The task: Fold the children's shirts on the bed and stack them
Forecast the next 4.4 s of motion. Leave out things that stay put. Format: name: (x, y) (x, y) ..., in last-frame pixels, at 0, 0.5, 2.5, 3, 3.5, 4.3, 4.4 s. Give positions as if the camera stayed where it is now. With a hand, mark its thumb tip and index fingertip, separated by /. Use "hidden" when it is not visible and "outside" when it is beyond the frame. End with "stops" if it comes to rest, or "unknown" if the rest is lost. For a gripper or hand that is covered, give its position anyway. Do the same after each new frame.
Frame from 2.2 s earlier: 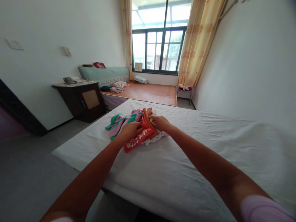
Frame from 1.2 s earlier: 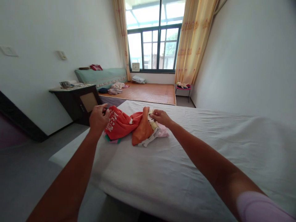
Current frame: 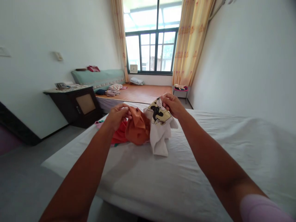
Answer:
pink child's shirt with coral collar: (158, 133) (158, 133) (148, 103) (140, 126) stops
orange garment: (137, 126) (117, 96) (97, 117) stops
white shirt with yellow cartoon print: (160, 123) hidden (131, 122) (125, 121) (128, 112) (131, 122) (132, 123)
left hand: (131, 108)/(130, 109) (114, 103)/(115, 101) (120, 117)/(121, 116) (110, 116)/(113, 115) (128, 121)/(127, 117) unknown

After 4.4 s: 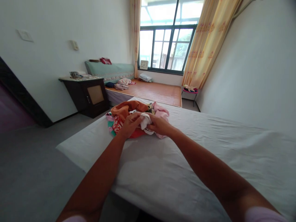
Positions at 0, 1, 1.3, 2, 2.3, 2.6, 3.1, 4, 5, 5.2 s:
red shirt with white lettering: (137, 133) (141, 115) (148, 121) (151, 128) (152, 128) (155, 118) (157, 124) (160, 126) (163, 129) (164, 129)
green and pink striped shirt: (111, 123) (111, 123) (111, 123) (111, 123) (111, 123) (111, 123) (122, 128) (122, 118) (133, 98) (135, 119)
left hand: (139, 115)/(142, 116) (110, 109)/(114, 106) (130, 115)/(133, 114) (146, 126)/(146, 127) (146, 132)/(146, 134) (130, 117)/(133, 116) (120, 118)/(117, 118) (106, 106)/(107, 106) (118, 61)/(118, 60) (137, 102)/(136, 100)
right hand: (150, 123)/(148, 119) (154, 101)/(153, 105) (161, 109)/(161, 109) (154, 114)/(151, 106) (155, 116)/(154, 115) (172, 96)/(175, 98) (154, 114)/(152, 108) (174, 90)/(174, 91) (165, 122)/(163, 124) (168, 121)/(170, 114)

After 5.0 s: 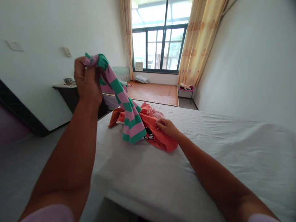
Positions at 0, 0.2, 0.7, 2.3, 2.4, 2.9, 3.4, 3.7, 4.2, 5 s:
pink child's shirt with coral collar: (158, 115) (158, 115) hidden (199, 133) (198, 134) (201, 135) (200, 153) (202, 157) (199, 156) (187, 134)
red shirt with white lettering: (157, 130) (158, 130) (122, 146) (133, 137) stops
green and pink striped shirt: (123, 102) (128, 122) (110, 120) stops
left hand: (101, 67)/(101, 66) (128, 106)/(128, 103) (132, 114)/(135, 113) (166, 122)/(164, 123) (167, 124)/(165, 123) (176, 132)/(176, 129) (189, 158)/(188, 162) (176, 133)/(177, 130) (180, 134)/(184, 133) (170, 128)/(170, 126)
right hand: (158, 123)/(157, 124) (161, 121)/(163, 114) unknown

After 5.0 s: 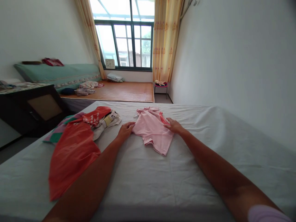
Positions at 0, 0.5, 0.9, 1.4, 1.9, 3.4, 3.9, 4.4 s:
pink child's shirt with coral collar: (154, 129) (169, 126) (167, 127) (158, 144) (158, 144) (165, 133) (162, 126) (164, 127)
left hand: (135, 126)/(137, 124) (139, 133)/(146, 129) (134, 125)/(136, 125) (136, 127)/(135, 123) (145, 122)/(144, 120) (141, 137)/(141, 137) (142, 127)/(140, 121) (140, 127)/(140, 125)
right hand: (165, 125)/(165, 119) (191, 120)/(189, 119) (192, 124)/(190, 123) (178, 119)/(178, 119) (175, 115)/(172, 112) (198, 138)/(197, 139) (190, 135)/(187, 125) (193, 129)/(190, 129)

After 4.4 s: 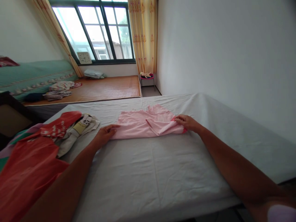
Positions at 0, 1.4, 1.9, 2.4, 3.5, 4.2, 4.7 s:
left hand: (118, 130)/(120, 127) (117, 137)/(119, 130) (116, 139)/(117, 132) unknown
right hand: (175, 121)/(174, 121) (180, 134)/(172, 124) (177, 121)/(181, 125) (171, 123)/(170, 120) (175, 124)/(169, 118) (169, 131)/(170, 132) (162, 137)/(157, 129)

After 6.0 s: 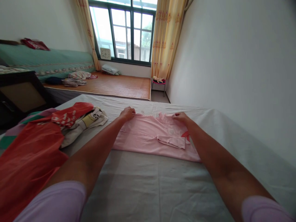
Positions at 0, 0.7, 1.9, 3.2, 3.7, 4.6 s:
pink child's shirt with coral collar: (153, 135) (154, 141) (154, 140) (151, 140) stops
left hand: (133, 114)/(135, 114) (125, 127)/(130, 126) (146, 137)/(149, 131) (126, 129)/(121, 132) (127, 127)/(126, 124) (126, 124)/(127, 119)
right hand: (172, 117)/(173, 117) (180, 145)/(176, 144) (172, 141)/(168, 134) (172, 144)/(170, 134) (172, 144)/(170, 134) (181, 131)/(175, 130)

